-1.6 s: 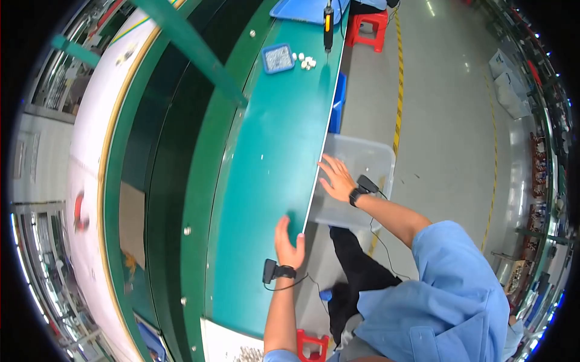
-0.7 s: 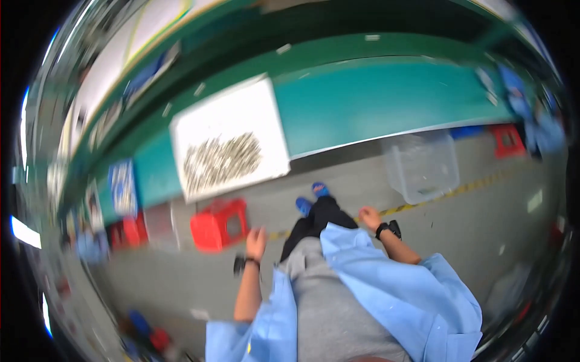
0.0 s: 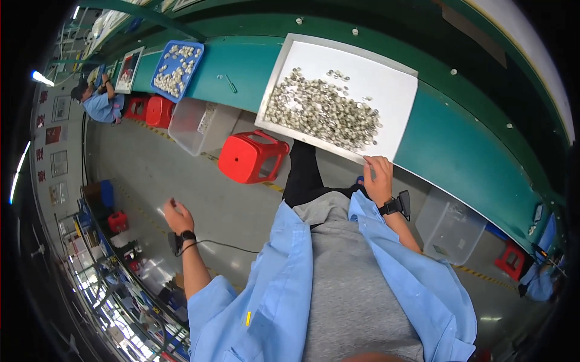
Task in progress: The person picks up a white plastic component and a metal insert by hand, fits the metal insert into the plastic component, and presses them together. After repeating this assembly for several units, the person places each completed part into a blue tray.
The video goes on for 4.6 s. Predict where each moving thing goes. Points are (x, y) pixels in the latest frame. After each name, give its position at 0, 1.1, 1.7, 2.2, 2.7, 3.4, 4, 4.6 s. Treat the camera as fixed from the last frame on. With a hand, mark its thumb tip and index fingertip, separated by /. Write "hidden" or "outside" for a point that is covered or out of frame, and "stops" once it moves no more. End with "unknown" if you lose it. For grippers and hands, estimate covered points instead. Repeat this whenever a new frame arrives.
white plastic socket housing: hidden hidden hidden (199, 75) (232, 97) (225, 98) stops
metal insert with white base: hidden hidden hidden (294, 107) (261, 105) (249, 111) (235, 100) (207, 101)
left hand: (178, 201)/(174, 199) (162, 84)/(161, 82) (185, 65)/(185, 61) (198, 75)/(199, 72) (232, 99)/(235, 94) (226, 102)/(228, 96) (227, 99)/(227, 89) (208, 103)/(206, 96)
right hand: (368, 167)/(367, 160) (302, 130)/(303, 124) (304, 116)/(305, 110) (294, 110)/(296, 104) (261, 108)/(263, 104) (249, 111)/(250, 108) (237, 98)/(236, 100) (211, 97)/(208, 104)

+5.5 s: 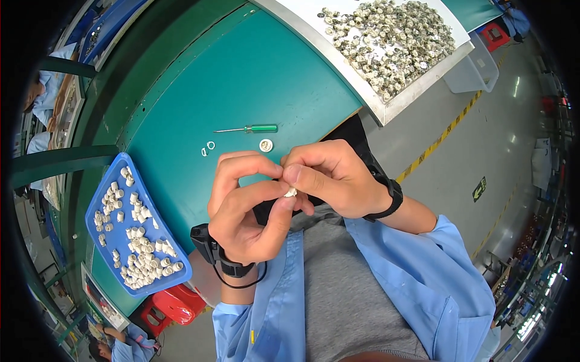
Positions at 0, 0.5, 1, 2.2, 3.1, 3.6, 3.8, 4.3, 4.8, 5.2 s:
white plastic socket housing: (266, 145) (266, 145) (266, 145) (266, 145) (266, 145) (269, 147) (267, 148) (270, 148) (260, 154) (290, 157)
metal insert with white base: (290, 192) (283, 193) (123, 222) hidden hidden hidden hidden hidden hidden hidden
metal insert with white base: hidden hidden hidden hidden hidden hidden hidden (374, 50) (382, 45) (322, 134)
left hand: (287, 193)/(284, 183) (277, 190)/(273, 185) (125, 224)/(120, 223) (71, 164)/(72, 163) (258, 173)/(232, 155) (269, 155)/(259, 146) (269, 155)/(259, 146) (273, 155)/(264, 146) (263, 162)/(252, 148) (296, 167)/(297, 142)
right hand: (289, 171)/(286, 194) (276, 174)/(278, 197) (285, 135)/(282, 123) (295, 124)/(295, 121) (392, 51)/(393, 47) (390, 41)/(390, 44) (384, 44)/(384, 45) (377, 50)/(375, 48) (386, 44)/(374, 40) (333, 139)/(326, 121)

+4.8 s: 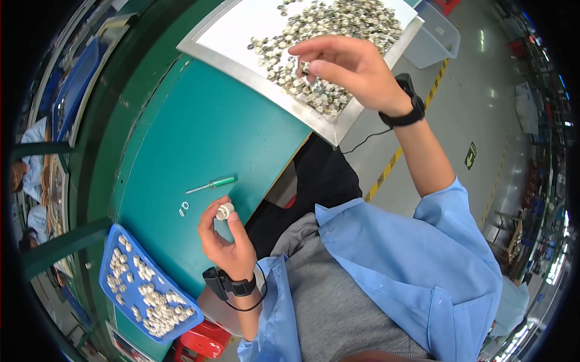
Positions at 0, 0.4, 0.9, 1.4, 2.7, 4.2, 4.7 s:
white plastic socket housing: (224, 212) (241, 219) (239, 247) (244, 242) (234, 237) (250, 254) (247, 239)
metal insert with white base: (306, 70) (254, 200) (254, 244) (259, 219) (263, 222) (272, 234) (267, 230)
left hand: (231, 214)/(217, 204) (252, 221)/(247, 198) (243, 250)/(251, 223) (237, 250)/(253, 222) (223, 247)/(256, 223) (235, 259)/(271, 238) (236, 243)/(262, 225)
right hand: (310, 67)/(298, 67) (266, 201)/(254, 189) (264, 238)/(255, 234) (275, 224)/(259, 215) (274, 225)/(263, 215) (283, 238)/(267, 232) (271, 232)/(258, 226)

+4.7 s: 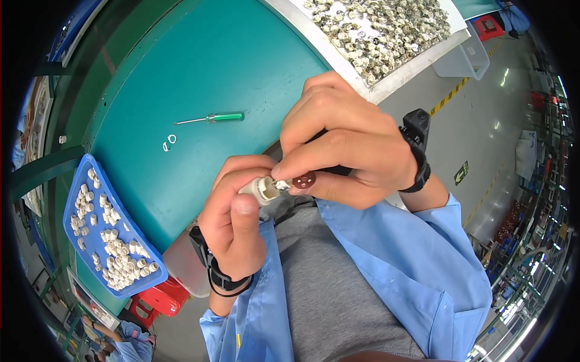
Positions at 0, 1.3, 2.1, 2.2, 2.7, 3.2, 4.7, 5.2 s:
white plastic socket housing: (260, 191) (282, 199) (290, 134) (279, 141) (263, 182) (266, 186) outside outside
metal insert with white base: (290, 184) (303, 196) (293, 133) (280, 140) (260, 175) (261, 177) hidden outside
left hand: (242, 194)/(273, 177) (281, 201)/(289, 186) (257, 149)/(279, 145) (247, 156)/(268, 152) (254, 188)/(284, 183) (258, 183)/(285, 183) outside outside
right hand: (291, 188)/(282, 175) (308, 200)/(302, 192) (278, 162)/(267, 140) (268, 164)/(259, 141) (263, 178)/(264, 163) (267, 186)/(261, 172) (373, 37)/(375, 15) (378, 32)/(376, 26)

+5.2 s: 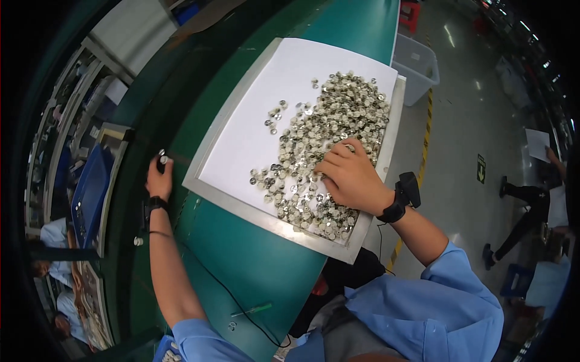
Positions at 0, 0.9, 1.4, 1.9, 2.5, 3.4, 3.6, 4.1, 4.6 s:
white plastic socket housing: (164, 160) (183, 124) (183, 124) (183, 124) hidden hidden hidden hidden hidden
metal insert with white base: (162, 153) (181, 117) (181, 117) (181, 117) hidden hidden hidden hidden hidden
white plastic socket housing: hidden hidden hidden outside hidden hidden (298, 356) (305, 359) (301, 354)
metal insert with white base: hidden hidden (319, 195) (311, 313) (309, 353) (313, 353) (317, 345) (321, 356) (317, 349)
left hand: (172, 160)/(158, 155) outside outside outside (292, 359)/(303, 344) (300, 353)/(317, 352) (303, 351)/(316, 352) (319, 359)/(320, 347) (306, 357)/(294, 336)
right hand: (331, 177)/(327, 173) (344, 136)/(339, 127) (326, 195)/(323, 184) (315, 320)/(306, 311) (315, 355)/(306, 354) (318, 356)/(307, 352) (322, 356)/(313, 352) (327, 360)/(319, 355) (323, 349)/(312, 350)

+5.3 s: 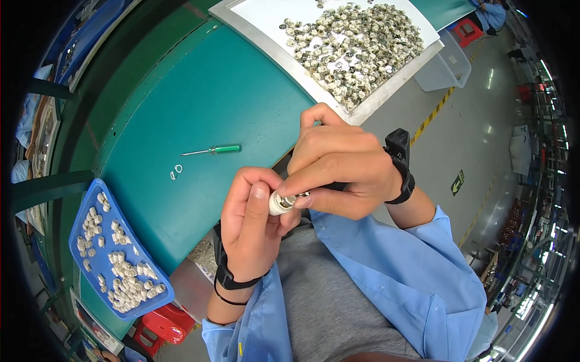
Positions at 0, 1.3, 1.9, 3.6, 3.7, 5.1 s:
white plastic socket housing: (278, 204) (288, 191) (284, 184) (278, 188) (277, 188) (253, 202)
metal insert with white base: (290, 199) (294, 185) (284, 176) (277, 183) (276, 183) (247, 198)
left hand: (254, 184)/(278, 180) (264, 175)/(287, 178) (276, 188)/(298, 177) (279, 197)/(292, 180) (278, 198)/(291, 180) (246, 203)/(261, 197)
right hand: (299, 198)/(289, 193) (307, 185)/(297, 181) (284, 193)/(289, 167) (286, 187)/(289, 180) (285, 187)/(288, 180) (259, 208)/(249, 190)

